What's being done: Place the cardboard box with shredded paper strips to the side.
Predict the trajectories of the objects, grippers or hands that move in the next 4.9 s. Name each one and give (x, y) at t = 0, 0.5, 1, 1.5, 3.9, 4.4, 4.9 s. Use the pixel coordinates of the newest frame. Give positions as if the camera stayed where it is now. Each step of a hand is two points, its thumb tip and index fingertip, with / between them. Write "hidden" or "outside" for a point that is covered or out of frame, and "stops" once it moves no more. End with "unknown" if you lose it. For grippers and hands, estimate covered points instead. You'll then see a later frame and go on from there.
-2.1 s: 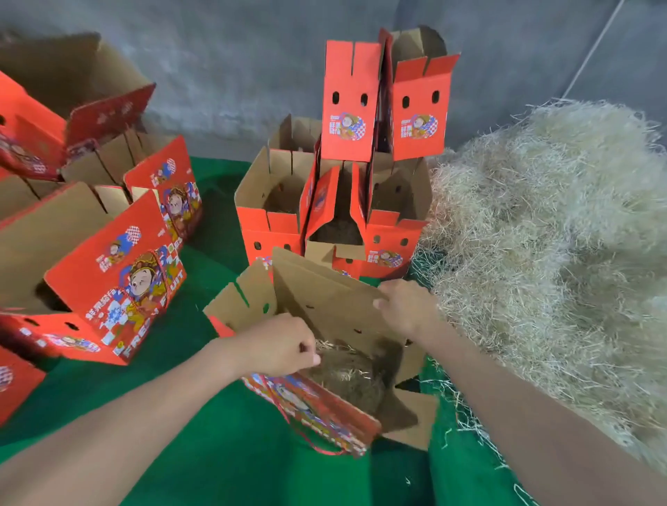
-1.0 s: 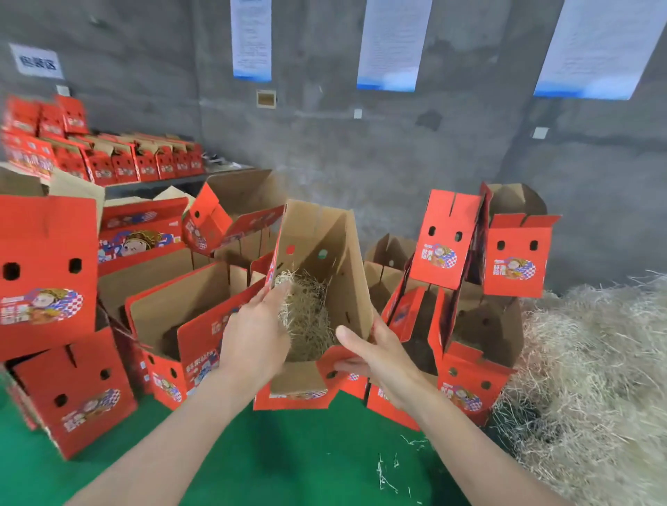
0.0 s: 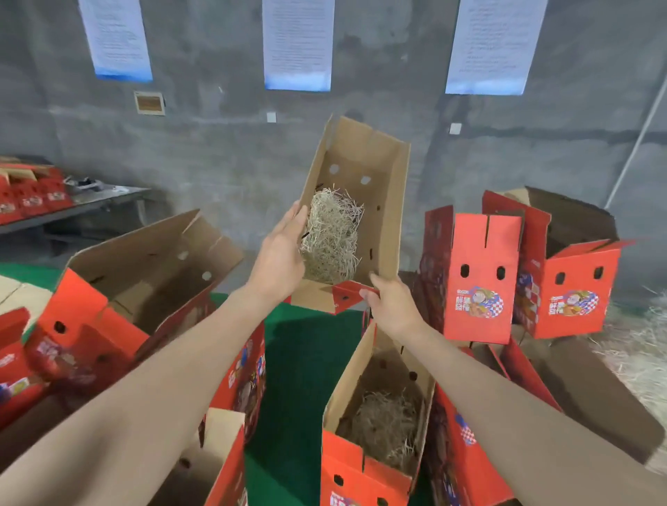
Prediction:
red cardboard box: (349, 219) (327, 335) (331, 337) (340, 327) (333, 303) stops
red cardboard box: (130, 297) (130, 297) (130, 297) (130, 297) outside outside hidden
left hand: (283, 248)/(298, 203) (303, 334)/(296, 303) (315, 358)/(302, 345) (359, 389)/(369, 405) outside outside outside
right hand: (362, 287)/(369, 271) (339, 327)/(343, 323) (332, 348)/(328, 345) (338, 339)/(337, 335) outside outside outside

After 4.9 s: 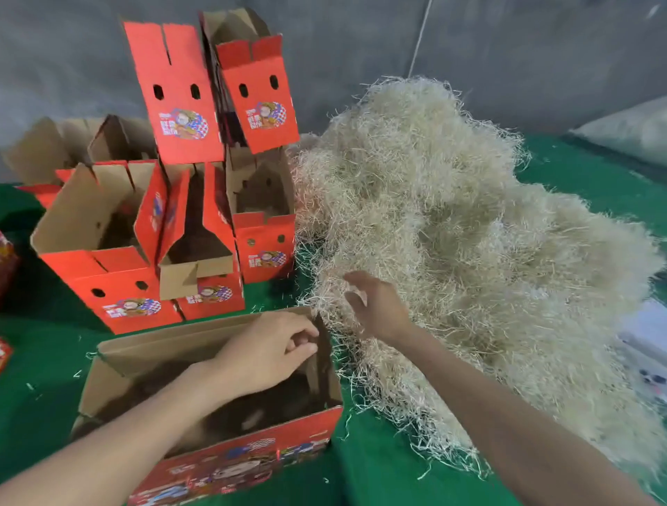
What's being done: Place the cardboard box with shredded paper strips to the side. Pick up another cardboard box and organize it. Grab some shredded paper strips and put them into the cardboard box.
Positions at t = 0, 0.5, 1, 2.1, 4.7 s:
red cardboard box: (214, 407) (262, 405) stops
bunch of shredded paper strips: hidden (404, 273) (408, 268) (375, 198) (184, 341)
left hand: (319, 341)/(324, 330) (416, 299)/(386, 240) (384, 245)/(372, 213) (384, 188)/(379, 192) (112, 374)/(120, 363)
right hand: (344, 290)/(342, 272) (442, 279)/(436, 273) (454, 238)/(460, 219) (397, 306)/(393, 282) (245, 337)/(258, 324)

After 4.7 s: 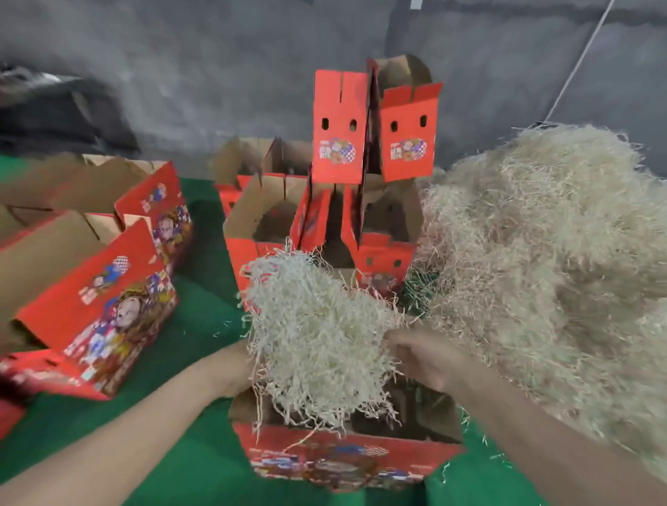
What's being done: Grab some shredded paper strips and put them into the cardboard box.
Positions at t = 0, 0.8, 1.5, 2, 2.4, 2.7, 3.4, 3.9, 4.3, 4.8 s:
bunch of shredded paper strips: (318, 339) (330, 389) (333, 389) (331, 395) (334, 405) (332, 405) (349, 381) (338, 389) (338, 390) (334, 414)
left hand: (260, 349)/(261, 342) (316, 370)/(283, 334) (303, 367)/(299, 347) (313, 382)/(300, 352) (299, 387)/(312, 363) (319, 378)/(326, 373) (328, 378)/(321, 356) (331, 383)/(312, 350) (326, 380)/(307, 356) (340, 400)/(322, 373)
right hand: (372, 351)/(388, 342) (391, 372)/(391, 366) (379, 384)/(405, 367) (365, 391)/(397, 374) (394, 414)/(414, 373) (360, 402)/(382, 373) (368, 381)/(370, 372) (365, 407)/(375, 383) (378, 384)/(376, 384) (375, 397)/(377, 399)

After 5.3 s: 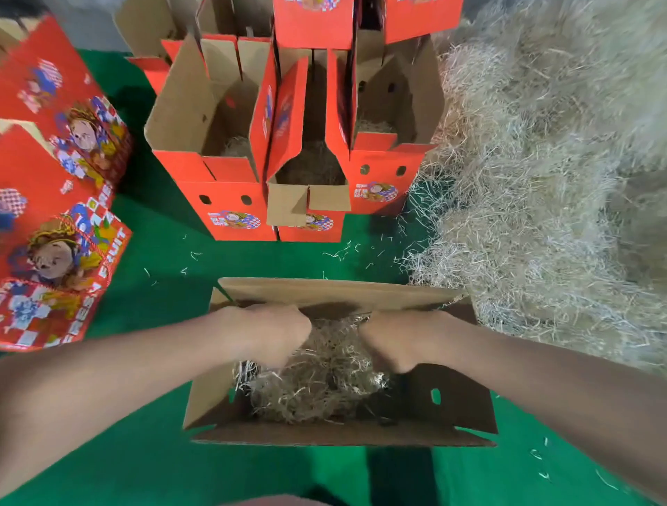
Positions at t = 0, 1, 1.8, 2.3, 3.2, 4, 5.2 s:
red cardboard box: (339, 363) (339, 363) (339, 363) (339, 363) (339, 363) (339, 363) (269, 347)
bunch of shredded paper strips: (318, 370) (325, 373) (332, 378) (322, 381) (333, 380) (330, 374) (59, 95)
left hand: (278, 348)/(281, 348) (280, 388)/(277, 380) (290, 366)/(289, 365) (355, 385)/(359, 359) (340, 365)/(346, 356) (270, 394)/(285, 384) (241, 329)/(210, 353)
right hand: (381, 354)/(387, 361) (359, 399)/(350, 384) (372, 366)/(367, 367) (359, 368)/(356, 368) (396, 385)/(389, 378) (384, 407)/(375, 399) (349, 270)/(357, 266)

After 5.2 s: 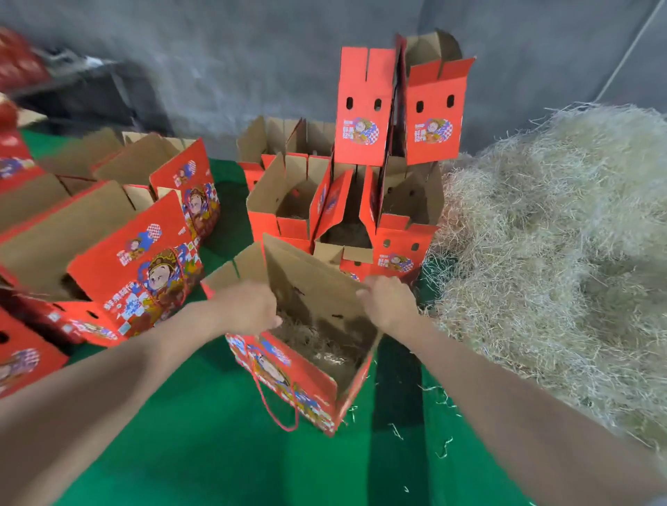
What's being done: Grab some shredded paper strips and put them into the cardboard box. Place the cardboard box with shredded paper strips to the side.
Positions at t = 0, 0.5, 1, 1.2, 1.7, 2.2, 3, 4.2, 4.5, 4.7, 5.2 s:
red cardboard box: (297, 334) (272, 323) (207, 229) (181, 156) (172, 139) (187, 187) (214, 191) (205, 214) stops
red cardboard box: (162, 183) (162, 183) (162, 183) (162, 183) (162, 183) (162, 183) (175, 187) (141, 39) (159, 15) (233, 115) (329, 365)
left hand: (281, 316)/(257, 328) (249, 324)/(232, 280) (169, 216)/(125, 150) (149, 146)/(121, 108) (150, 95)/(150, 101) (166, 162)/(173, 156) (142, 193)/(152, 189) (117, 81)/(131, 66) (157, 20)/(174, 11) (206, 82)/(218, 53) (332, 355)/(333, 331)
right hand: (360, 289)/(366, 290) (312, 299)/(315, 302) (271, 217)/(266, 206) (261, 176)/(253, 158) (231, 133)/(238, 132) (192, 175)/(233, 157) (209, 192)/(218, 189) unknown

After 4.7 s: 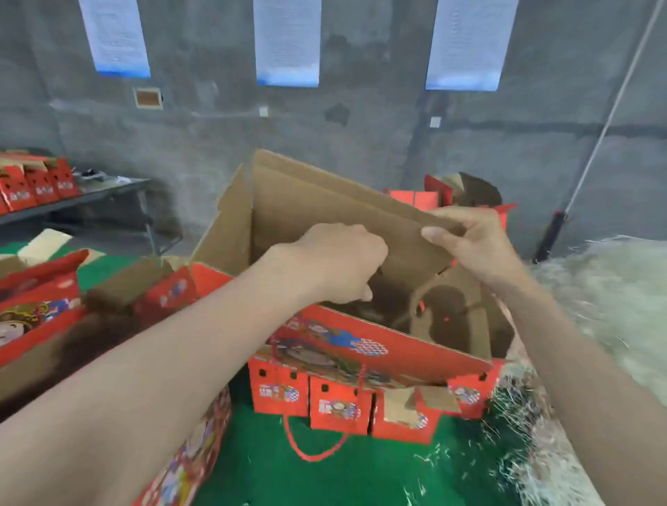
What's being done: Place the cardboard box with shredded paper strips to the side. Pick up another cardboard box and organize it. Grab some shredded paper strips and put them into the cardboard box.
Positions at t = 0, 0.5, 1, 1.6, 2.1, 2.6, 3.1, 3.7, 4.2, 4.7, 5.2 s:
red cardboard box: (349, 287) outside outside stops
bunch of shredded paper strips: hidden hidden hidden outside outside outside outside outside outside outside (639, 361)
left hand: (372, 283)/(376, 253) outside outside outside outside outside/(648, 414) outside (665, 394)/outside outside outside (635, 352)/(591, 344)
right hand: (425, 228)/(418, 209) outside/(527, 484) outside outside outside outside outside outside outside outside outside

